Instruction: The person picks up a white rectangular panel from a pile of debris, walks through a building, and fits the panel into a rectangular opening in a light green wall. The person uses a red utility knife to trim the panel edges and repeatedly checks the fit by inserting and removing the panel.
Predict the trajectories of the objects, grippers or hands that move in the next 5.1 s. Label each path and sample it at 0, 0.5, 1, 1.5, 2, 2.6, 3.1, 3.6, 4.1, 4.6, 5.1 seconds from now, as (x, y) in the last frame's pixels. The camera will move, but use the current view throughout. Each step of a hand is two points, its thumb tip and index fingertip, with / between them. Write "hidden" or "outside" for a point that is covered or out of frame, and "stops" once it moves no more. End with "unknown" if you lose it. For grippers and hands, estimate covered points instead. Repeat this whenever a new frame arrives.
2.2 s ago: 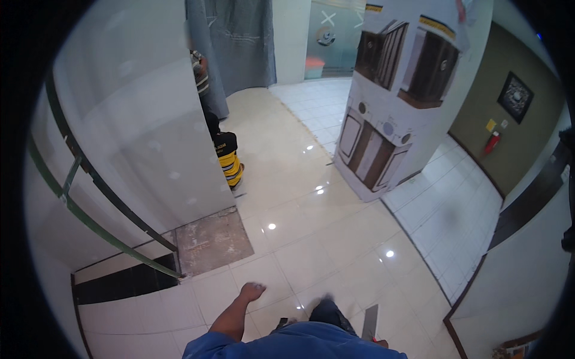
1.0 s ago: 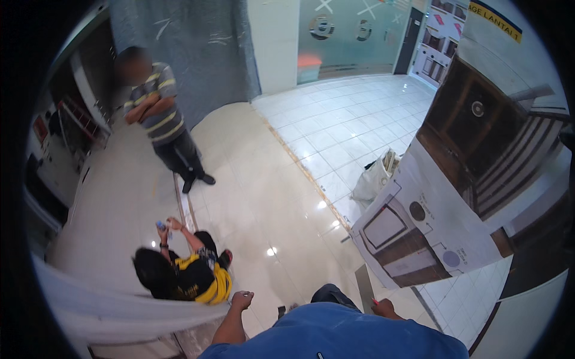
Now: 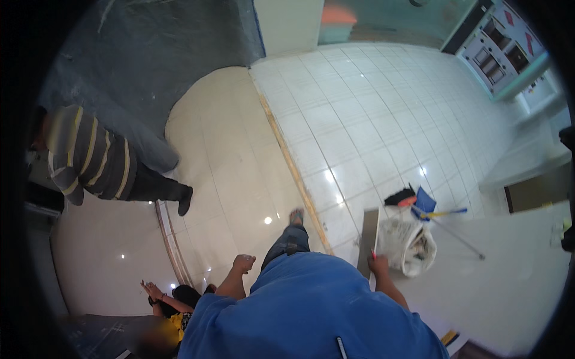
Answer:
white rectangular drywall panel: (368, 241) (383, 214) (430, 153) (438, 135) (454, 117) (468, 98) (474, 95) (483, 85) (478, 84) (488, 74) (483, 55)
red utility knife: (374, 256) (412, 199) (435, 155) (439, 143) (456, 120) (469, 100) (475, 96) (485, 87) (479, 85) (490, 75) (485, 57)
left hand: (256, 258)/(252, 262) (304, 127)/(297, 130) (349, 113)/(343, 117) (395, 74)/(389, 75) (419, 69)/(415, 71) (435, 59)/(432, 60) (453, 58)/(451, 59) (451, 59)/(450, 60) (463, 51)/(462, 52) (464, 55)/(463, 55) (467, 49)/(465, 50)
right hand: (368, 258)/(374, 260) (378, 234)/(382, 241) (431, 155)/(434, 161) (437, 139)/(438, 146) (454, 119)/(456, 123) (468, 98)/(469, 102) (474, 94)/(475, 98) (484, 86)/(485, 88) (479, 83)/(480, 86) (489, 74)/(489, 76) (484, 56)/(484, 57)

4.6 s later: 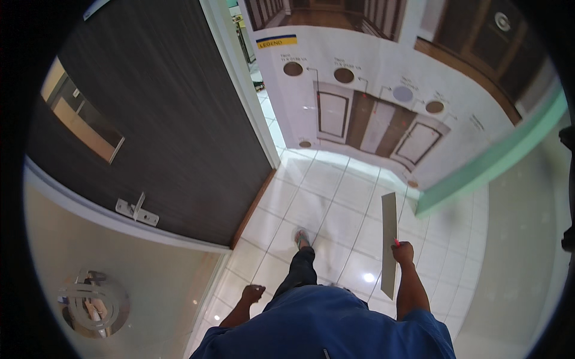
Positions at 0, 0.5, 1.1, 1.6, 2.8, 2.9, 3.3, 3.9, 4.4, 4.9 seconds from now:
white rectangular drywall panel: (389, 244) (336, 148) (304, 78) (338, 59) (243, 41) (237, 42) (213, 50) (185, 65) (179, 69) (174, 66)
red utility knife: (397, 242) (348, 152) (315, 79) (347, 60) (254, 39) (246, 38) (222, 47) (201, 59) (184, 62) (172, 61)
printed banner with door designs and legend: (382, 94) (382, 94) (356, 76) (379, 62) hidden hidden (238, 43) stops
left hand: (265, 288)/(264, 291) (272, 193)/(269, 197) (279, 182)/(281, 189) (284, 140)/(284, 148) (245, 74)/(246, 83) (237, 68)/(238, 76) (220, 57)/(219, 62) (201, 61)/(201, 67) (200, 70)/(199, 73) (177, 65)/(176, 71)
right hand: (392, 248)/(396, 250) (345, 154)/(349, 156) (313, 79)/(315, 81) (342, 61)/(346, 62) (249, 40)/(251, 41) (241, 40)/(243, 41) (217, 47)/(218, 48) (195, 60)/(195, 65) (180, 64)/(179, 67) (175, 62)/(173, 64)

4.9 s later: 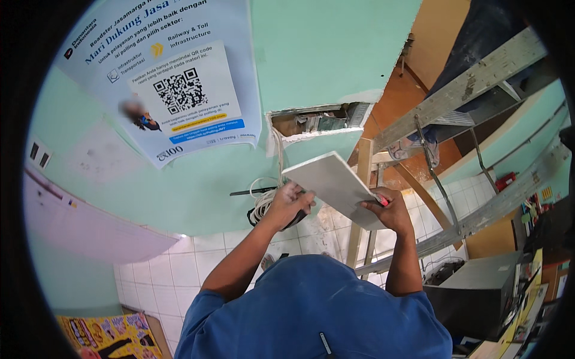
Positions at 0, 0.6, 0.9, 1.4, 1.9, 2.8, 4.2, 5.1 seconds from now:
white rectangular drywall panel: (334, 188) (354, 143) (353, 134) (362, 123) (355, 123) (350, 125) (347, 120) (344, 124)
red utility knife: (382, 199) (406, 191) (390, 177) (395, 152) (387, 150) (382, 148) (373, 130) (370, 139)
left hand: (309, 192)/(311, 186) (295, 149)/(306, 144) (297, 144)/(310, 140) (311, 137)/(327, 139) (309, 137)/(319, 145) (304, 136)/(310, 141) (309, 128)/(322, 139) (309, 130)/(320, 140)
right hand: (364, 205)/(366, 195) (391, 183)/(392, 183) (402, 153)/(393, 152) (407, 133)/(400, 132) (390, 134)/(385, 134) (381, 133)/(379, 133) (374, 131)/(368, 132) (367, 140)/(370, 140)

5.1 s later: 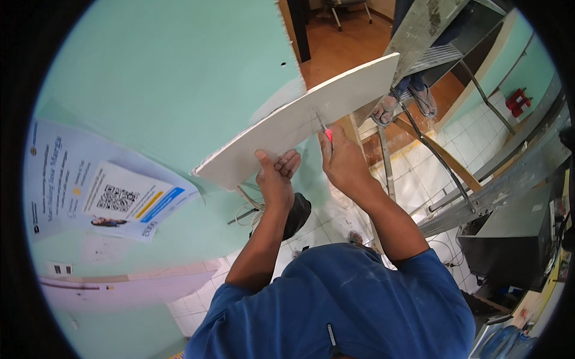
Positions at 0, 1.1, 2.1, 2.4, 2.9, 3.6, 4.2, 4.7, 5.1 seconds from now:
white rectangular drywall panel: (296, 122) (297, 127) (297, 128) (298, 126) (297, 126) (298, 125) (300, 120) (306, 136) (325, 205)
red utility knife: (327, 132) (326, 130) (329, 129) (328, 134) (330, 140) (331, 151) (355, 144) (352, 154) (360, 209)
left hand: (255, 152)/(280, 149) (255, 156)/(279, 150) (256, 157)/(277, 146) (256, 157)/(274, 145) (254, 156)/(274, 143) (253, 156)/(275, 143) (254, 157)/(278, 146) (263, 184)/(280, 170) (268, 239)/(286, 219)
right hand: (323, 137)/(328, 132) (321, 135)/(327, 130) (322, 131)/(327, 129) (323, 138)/(326, 131) (325, 144)/(328, 134) (327, 154)/(332, 149) (342, 141)/(347, 147) (348, 134)/(344, 143) (380, 190)/(357, 194)

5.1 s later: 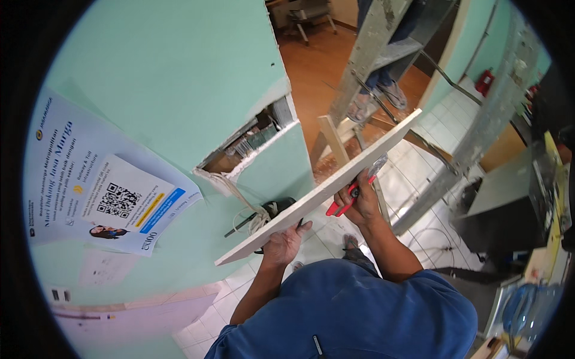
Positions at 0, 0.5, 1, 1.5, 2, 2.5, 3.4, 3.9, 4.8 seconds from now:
white rectangular drywall panel: (319, 191) (298, 250) (331, 266) (330, 278) (302, 271) (286, 264) (264, 275) (251, 279) (302, 252)
red utility knife: (352, 191) hidden hidden hidden (320, 306) (271, 282) (355, 273) (343, 298) (352, 267)
small drywall offcut with blue lettering: hidden (394, 256) (345, 278) (333, 291) (299, 292) (296, 293) (282, 289) stops
left hand: (270, 233)/(285, 212) (277, 254)/(304, 227) (333, 280)/(332, 267) (332, 293)/(328, 281) (294, 282)/(294, 270) (274, 275)/(271, 262) (258, 282)/(255, 270) (248, 284)/(249, 278) (284, 250)/(286, 236)
right hand: (366, 170)/(346, 178) (370, 261)/(357, 248) (368, 287)/(362, 271) (376, 313)/(360, 308) (312, 312)/(320, 303) (273, 286)/(279, 275) (352, 276)/(352, 274) (338, 298)/(341, 296) (338, 266)/(341, 252)

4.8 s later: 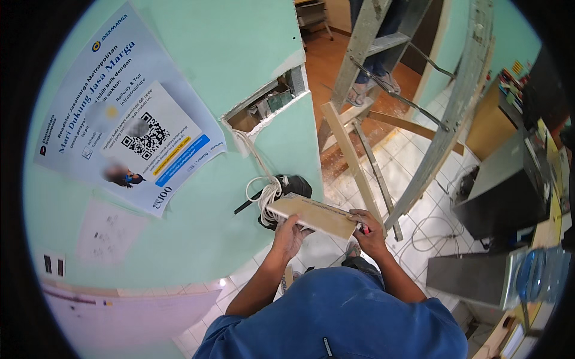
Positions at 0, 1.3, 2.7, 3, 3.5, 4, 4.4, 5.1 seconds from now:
white rectangular drywall panel: (314, 216) (283, 103) (276, 102) (284, 105) (292, 115) (284, 114) (299, 121) (293, 93)
red utility knife: (364, 229) (335, 103) (323, 91) (335, 91) (342, 80) (342, 115) (340, 107) (332, 104)
left hand: (297, 213)/(298, 203) (249, 140)/(244, 140) (250, 148)/(248, 152) (261, 149)/(243, 152) (295, 122)/(284, 121) (269, 119)/(254, 118) (302, 125)/(275, 97) (294, 93)/(282, 83)
right hand: (349, 229)/(352, 214) (322, 90)/(324, 85) (303, 92)/(310, 82) (320, 92)/(320, 89) (328, 83)/(325, 73) (328, 108)/(332, 122) (326, 109)/(323, 109) (329, 100)/(327, 96)

